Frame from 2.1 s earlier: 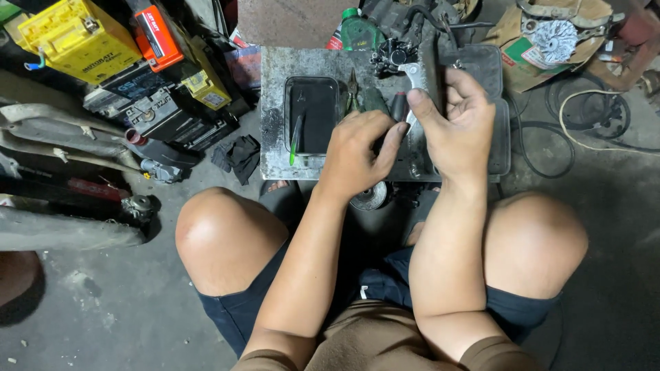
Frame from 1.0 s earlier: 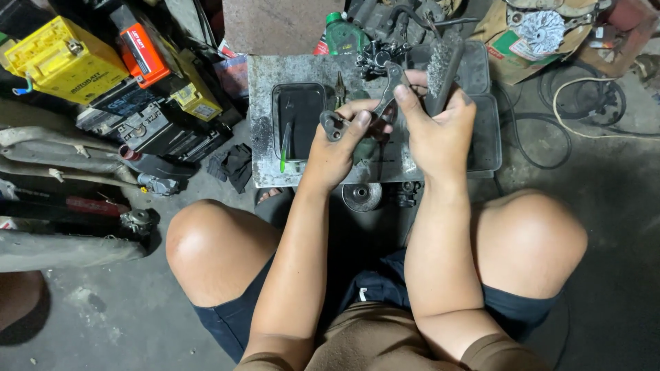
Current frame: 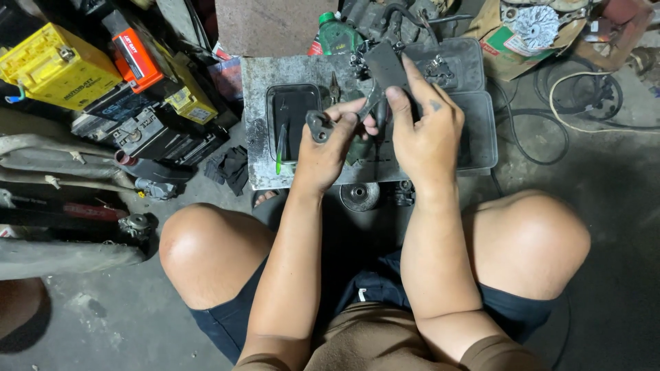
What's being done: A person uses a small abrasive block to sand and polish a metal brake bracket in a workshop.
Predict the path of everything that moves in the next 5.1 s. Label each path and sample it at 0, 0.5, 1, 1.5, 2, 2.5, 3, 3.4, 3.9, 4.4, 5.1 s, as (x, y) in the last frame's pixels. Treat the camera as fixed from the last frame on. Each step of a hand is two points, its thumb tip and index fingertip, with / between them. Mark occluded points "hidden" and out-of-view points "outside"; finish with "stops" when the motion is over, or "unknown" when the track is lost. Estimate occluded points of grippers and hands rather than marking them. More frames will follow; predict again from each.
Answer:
curved metal brake bracket: (365, 108) (364, 109) (385, 113) (397, 114) (376, 111) (379, 110) (368, 114) (355, 111) (307, 126) (335, 110) (353, 118)
dark block-shaped wire brush: (392, 78) (397, 86) (418, 91) (430, 88) (403, 101) (413, 89) (392, 104) (380, 95) (354, 108) (361, 80) (385, 72)
left hand: (352, 117)/(366, 103) (353, 116)/(367, 102) (370, 119)/(386, 106) (388, 117)/(399, 102) (372, 111)/(383, 98) (372, 115)/(384, 100) (361, 119)/(372, 102) (348, 119)/(358, 101) (329, 116)/(340, 101) (329, 120)/(337, 100) (349, 129)/(359, 113)
right hand: (394, 93)/(405, 60) (404, 107)/(412, 79) (419, 111)/(429, 75) (429, 99)/(439, 66) (396, 117)/(414, 98) (406, 99)/(422, 83) (396, 117)/(404, 106) (378, 108)/(385, 110) (356, 118)/(368, 144) (362, 87)/(370, 115) (393, 82)/(393, 113)

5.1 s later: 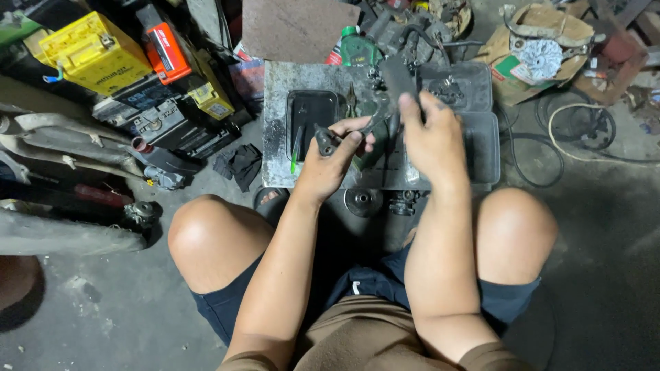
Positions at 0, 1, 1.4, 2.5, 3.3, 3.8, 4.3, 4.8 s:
curved metal brake bracket: (366, 126) (365, 107) (352, 106) (351, 114) (328, 109) (340, 111) (338, 116) (339, 138)
dark block-shaped wire brush: (401, 86) (455, 84) (426, 97) (386, 117) (331, 139) (344, 146) (351, 133) (351, 132)
left hand: (362, 135)/(373, 122) (353, 131)/(364, 114) (307, 115)/(339, 123) (281, 107)/(319, 92) (287, 118)/(313, 88) (322, 146)/(332, 80) (284, 124)/(331, 81) (268, 130)/(321, 79)
right hand: (408, 95)/(405, 125) (410, 105)/(408, 89) (392, 122)/(394, 96) (362, 140)/(366, 135) (324, 166)/(332, 139) (339, 166)/(339, 147) (340, 164)/(346, 137) (339, 161)/(347, 139)

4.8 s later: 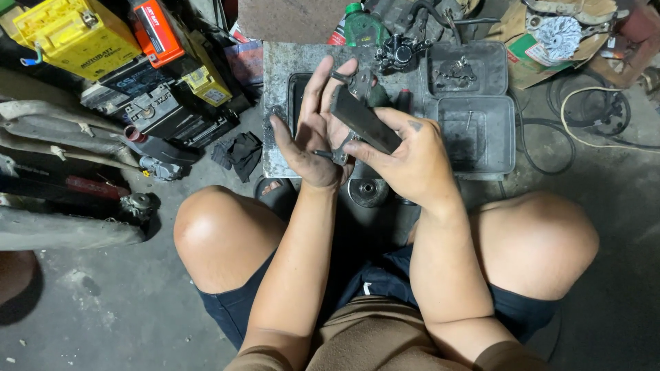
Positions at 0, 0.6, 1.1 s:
curved metal brake bracket: (351, 126) (338, 115) (332, 107)
dark block-shaped wire brush: (364, 120) (369, 106) (354, 135)
left hand: (273, 119)/(331, 60) (277, 104)/(318, 67) (265, 109)/(314, 72)
right hand: (352, 152)/(360, 128) (345, 135)/(372, 94) (354, 150)/(352, 129)

